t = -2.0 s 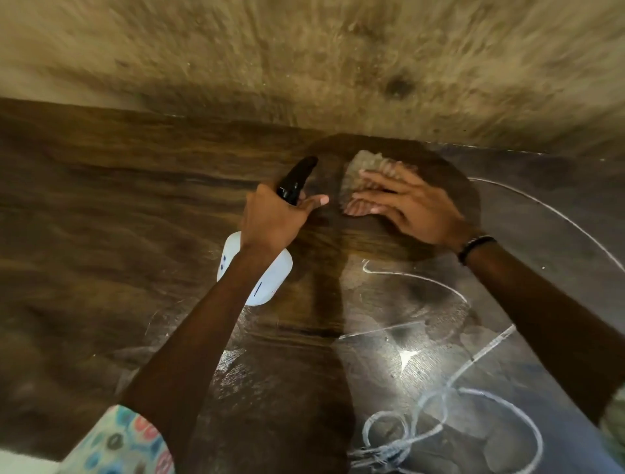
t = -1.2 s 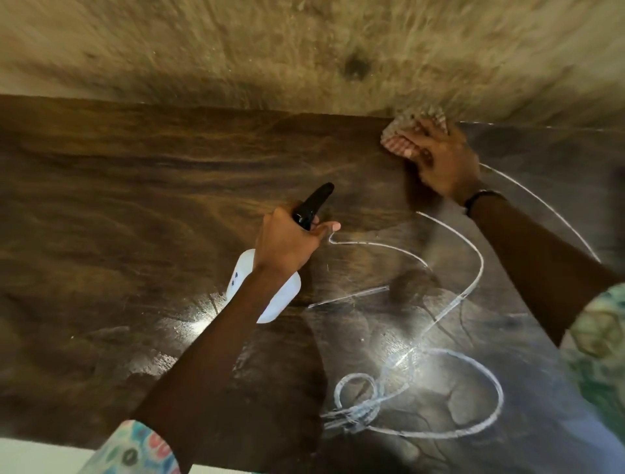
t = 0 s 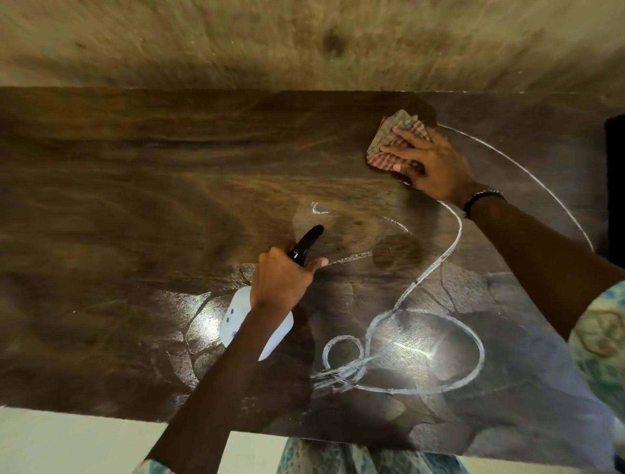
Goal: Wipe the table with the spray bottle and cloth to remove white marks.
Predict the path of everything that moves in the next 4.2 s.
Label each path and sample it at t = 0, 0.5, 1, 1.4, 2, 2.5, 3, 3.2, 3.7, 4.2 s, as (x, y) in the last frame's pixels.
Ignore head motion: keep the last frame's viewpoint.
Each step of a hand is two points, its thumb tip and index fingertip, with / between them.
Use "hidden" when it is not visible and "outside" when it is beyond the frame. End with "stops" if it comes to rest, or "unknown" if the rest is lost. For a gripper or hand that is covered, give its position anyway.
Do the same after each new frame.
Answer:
white spray bottle with black nozzle: (265, 308) (250, 310) (251, 316) (258, 331) (268, 364) (251, 367) (240, 375) (239, 385) (247, 405) (284, 442)
folded red and beige checked cloth: (397, 142) (319, 219) (338, 188) (405, 170) (391, 193) (376, 199) (372, 275) (365, 232) (394, 265) (379, 244)
left hand: (331, 256)/(308, 251) (309, 256)/(288, 259) (314, 268)/(296, 272) (323, 289)/(307, 290) (349, 332)/(319, 321) (316, 316)/(294, 318) (307, 327)/(291, 328) (306, 336)/(290, 337) (315, 362)/(299, 359) (364, 404)/(334, 382)
right hand: (400, 165)/(385, 147) (328, 239)/(310, 233) (344, 210)/(325, 195) (405, 190)/(395, 174) (397, 217)/(382, 197) (379, 222)/(364, 201) (383, 298)/(361, 284) (366, 251)/(354, 232) (403, 287)/(385, 265) (384, 266)/(370, 245)

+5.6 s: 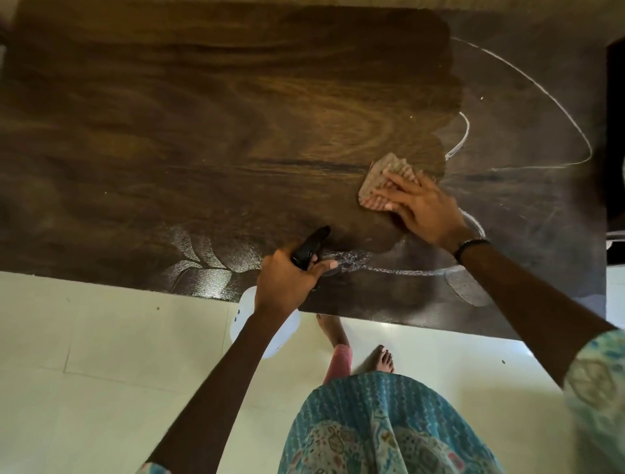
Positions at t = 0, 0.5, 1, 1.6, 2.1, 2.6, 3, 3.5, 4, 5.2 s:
white spray bottle with black nozzle: (272, 307) (278, 348) (281, 378) (255, 380) (268, 372) (309, 365) (347, 363) (404, 388) (409, 396) (460, 373)
folded red and beige checked cloth: (388, 182) (382, 241) (394, 217) (351, 239) (355, 285) (371, 287) (402, 228) (440, 254) (443, 276) (502, 290)
left hand: (336, 259)/(314, 263) (346, 308)/(325, 298) (348, 334)/(325, 334) (309, 325)/(289, 333) (320, 316)/(302, 306) (369, 319)/(349, 311) (419, 330)/(394, 320) (474, 353)/(440, 350) (458, 348)/(436, 344) (525, 331)/(489, 319)
right hand: (393, 201)/(377, 186) (390, 260)/(372, 248) (396, 237)/(383, 220) (351, 262)/(337, 249) (372, 303)/(343, 297) (384, 316)/(359, 309) (406, 251)/(387, 241) (458, 268)/(432, 266) (453, 298)/(428, 290) (507, 321)/(487, 308)

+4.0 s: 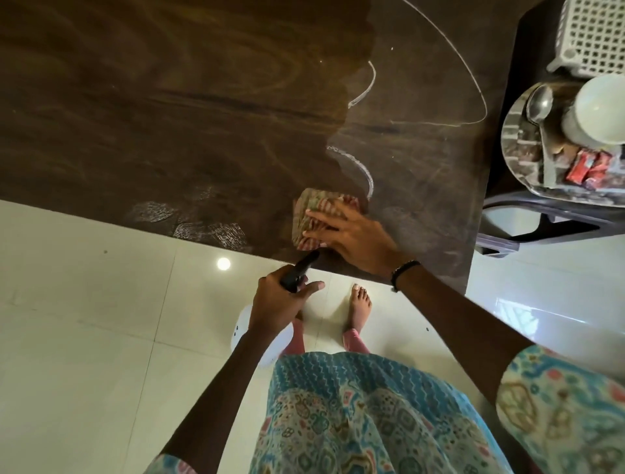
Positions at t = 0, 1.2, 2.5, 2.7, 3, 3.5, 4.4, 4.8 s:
white spray bottle with black nozzle: (268, 320) (310, 299) (366, 267) (353, 264) (334, 259) (310, 229) (278, 201) (278, 181)
folded red and beige checked cloth: (323, 218) (382, 239) (454, 225) (452, 225) (457, 216) (394, 202) (399, 168) (353, 162)
left hand: (321, 282)/(307, 279) (374, 267)/(353, 258) (434, 234)/(408, 228) (419, 226)/(390, 224) (401, 220)/(372, 218) (378, 192)/(355, 193) (341, 163)/(322, 166) (346, 151)/(327, 148)
right hand: (327, 238)/(311, 232) (383, 267)/(365, 253) (454, 250)/(441, 231) (454, 250)/(441, 231) (462, 239)/(450, 221) (395, 225)/(377, 216) (399, 189)/(383, 176) (350, 183)/(336, 175)

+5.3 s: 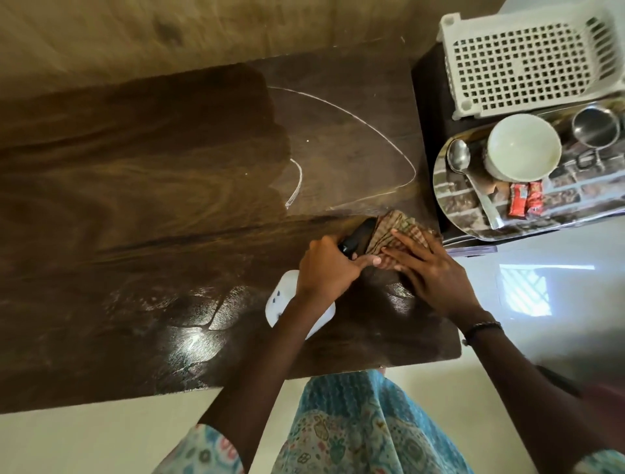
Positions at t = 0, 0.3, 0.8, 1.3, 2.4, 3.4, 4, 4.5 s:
white spray bottle with black nozzle: (310, 291) (321, 281) (305, 280) (274, 282) (237, 257) (315, 213) (309, 196) (272, 195)
folded red and beige checked cloth: (397, 239) (408, 236) (404, 236) (405, 216) (308, 176) (394, 173) (395, 158) (342, 144)
left hand: (384, 254)/(354, 249) (388, 246)/(358, 237) (370, 240)/(342, 235) (330, 233)/(308, 239) (292, 203)/(273, 211) (381, 171)/(352, 173) (371, 153)/(348, 154) (331, 146)/(310, 155)
right hand: (403, 267)/(389, 246) (409, 266)/(401, 243) (407, 263)/(399, 242) (404, 236)/(402, 215) (301, 205)/(293, 186) (385, 192)/(386, 174) (385, 176)/(389, 157) (339, 178)/(327, 159)

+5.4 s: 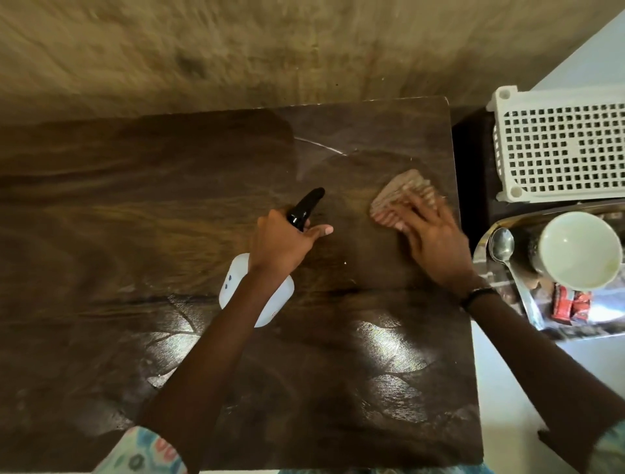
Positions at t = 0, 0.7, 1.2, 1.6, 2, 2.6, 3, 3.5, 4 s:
white spray bottle with black nozzle: (264, 273) (337, 214) (309, 207) (278, 208) (241, 212) (239, 212) (252, 216) (244, 241) (242, 327)
folded red and beige checked cloth: (403, 199) (433, 172) (419, 116) (366, 152) (333, 105) (350, 126) (328, 129) (414, 145) (404, 278)
left hand: (331, 223)/(310, 229) (413, 170)/(376, 161) (375, 158)/(348, 161) (344, 160)/(320, 166) (302, 158)/(282, 164) (302, 160)/(282, 164) (316, 165)/(295, 167) (312, 192)/(292, 197) (315, 279)/(293, 281)
right hand: (405, 222)/(394, 204) (424, 190)/(423, 166) (412, 136)/(409, 110) (367, 177)/(353, 161) (331, 119)/(322, 98) (353, 144)/(341, 128) (328, 150)/(316, 136) (405, 166)/(408, 142) (402, 308)/(399, 282)

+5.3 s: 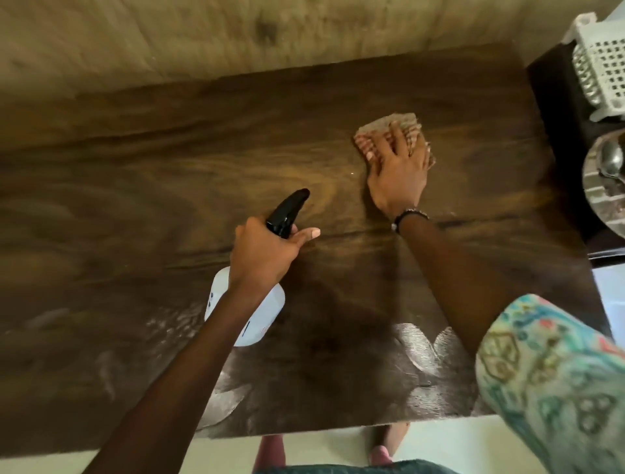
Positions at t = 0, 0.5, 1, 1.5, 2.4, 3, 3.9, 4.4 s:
white spray bottle with black nozzle: (252, 285) (180, 298) (132, 361) (42, 377) outside outside outside outside
folded red and beige checked cloth: (391, 141) (337, 221) (307, 313) (298, 213) (5, 285) (46, 314) (32, 406) outside
left hand: (318, 224)/(298, 232) (252, 237)/(233, 245) (202, 290)/(186, 297) (110, 299)/(96, 309) outside outside outside outside
right hand: (374, 163)/(375, 135) (336, 250)/(328, 230) (295, 343)/(293, 317) (275, 226)/(289, 204) (10, 316)/(2, 303) (43, 355)/(32, 332) (27, 449)/(11, 424) outside

